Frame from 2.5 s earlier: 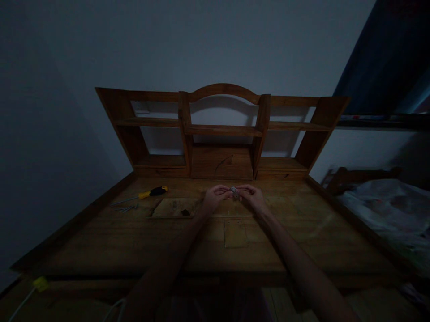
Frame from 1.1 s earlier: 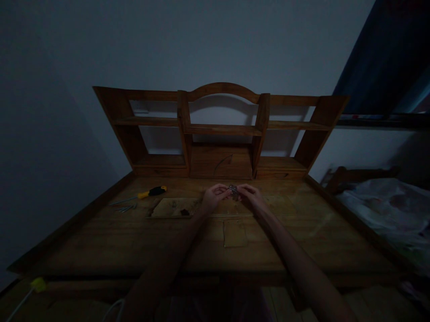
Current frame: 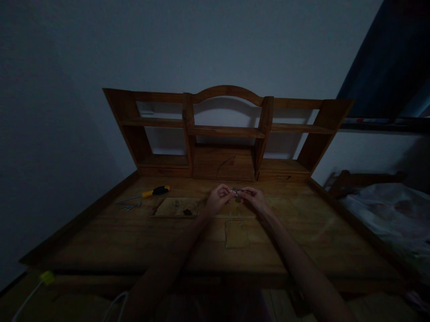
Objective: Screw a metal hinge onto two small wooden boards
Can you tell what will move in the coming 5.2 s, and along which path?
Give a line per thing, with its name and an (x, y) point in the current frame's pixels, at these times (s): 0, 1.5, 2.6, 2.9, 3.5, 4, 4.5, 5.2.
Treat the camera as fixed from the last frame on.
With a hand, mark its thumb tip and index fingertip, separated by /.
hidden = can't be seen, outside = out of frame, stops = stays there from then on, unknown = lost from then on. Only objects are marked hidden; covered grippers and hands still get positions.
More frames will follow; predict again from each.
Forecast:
small silver metal hinge: (236, 193) (253, 209) (232, 217) (230, 217) (230, 216) (232, 216) stops
left hand: (235, 194)/(229, 193) (144, 190)/(145, 189) (228, 203)/(229, 202) (231, 208)/(232, 206) (230, 208)/(232, 207) (229, 209)/(233, 208) (230, 210)/(232, 210) (230, 212)/(231, 204)
right hand: (239, 193)/(239, 191) (257, 204)/(259, 198) (234, 216)/(232, 211) (234, 216)/(232, 212) (234, 216)/(234, 211) (235, 216)/(235, 210) (238, 214)/(239, 210) (250, 206)/(248, 206)

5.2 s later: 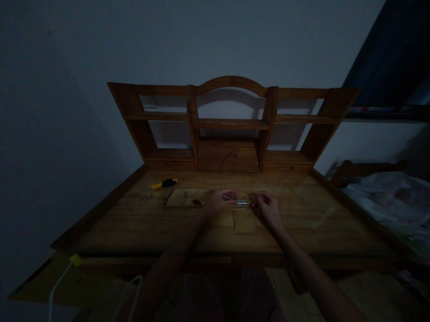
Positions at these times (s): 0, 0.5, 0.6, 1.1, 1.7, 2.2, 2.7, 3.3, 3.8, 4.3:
yellow and black screwdriver: (162, 184) (163, 182) (164, 183) (238, 176) (273, 126) (252, 151) (246, 161) stops
left hand: (237, 201)/(237, 194) (171, 184)/(172, 179) (166, 187)/(168, 181) (227, 180)/(240, 172) (234, 183)/(234, 181) (239, 206)/(238, 199) (240, 204)/(239, 198) (240, 207)/(238, 199) stops
right hand: (256, 195)/(253, 196) (257, 194)/(254, 196) (257, 195)/(254, 196) (264, 190)/(261, 183) (277, 126)/(278, 122) (247, 151)/(253, 149) (240, 160)/(246, 158) (241, 162)/(246, 158) (243, 161)/(249, 157) (239, 163)/(245, 159)

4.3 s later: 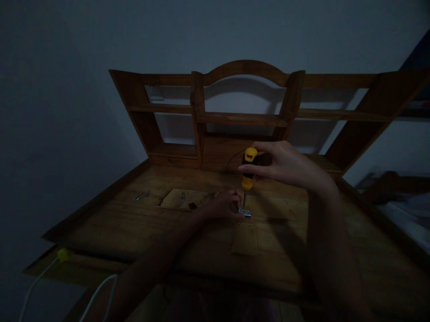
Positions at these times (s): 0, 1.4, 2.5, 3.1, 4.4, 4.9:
right hand: (242, 170)/(251, 164) (241, 168)/(250, 163) (239, 165)/(234, 158) (240, 162)/(230, 147) (244, 166)/(236, 156) (243, 163)/(238, 155)

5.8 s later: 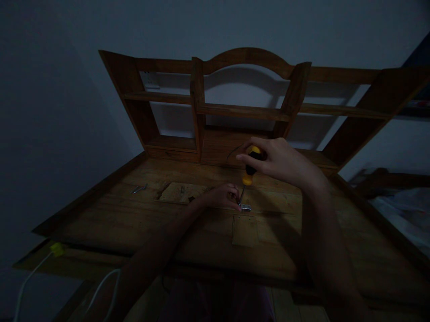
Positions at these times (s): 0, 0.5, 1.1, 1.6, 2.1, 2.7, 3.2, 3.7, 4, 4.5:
right hand: (241, 158)/(243, 154) (245, 165)/(238, 154) (249, 166)/(241, 148) (252, 166)/(243, 151) (251, 162)/(248, 156) (244, 160)/(242, 152) (245, 158)/(241, 154) (245, 159)/(240, 151) (245, 159)/(241, 149) (246, 163)/(237, 151)

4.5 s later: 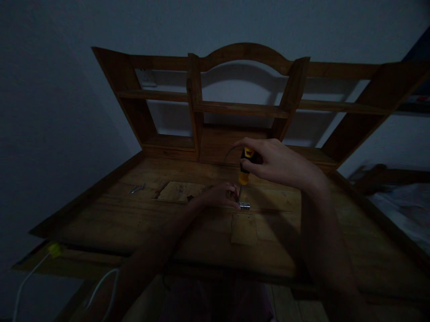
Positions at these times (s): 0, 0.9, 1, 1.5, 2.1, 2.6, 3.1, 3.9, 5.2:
right hand: (244, 161)/(235, 148) (242, 160)/(243, 154) (245, 161)/(242, 154) (243, 159)/(238, 152) (244, 159)/(238, 152) (244, 159)/(237, 150) (245, 162)/(237, 154) (245, 162)/(240, 154) (240, 158)/(242, 153)

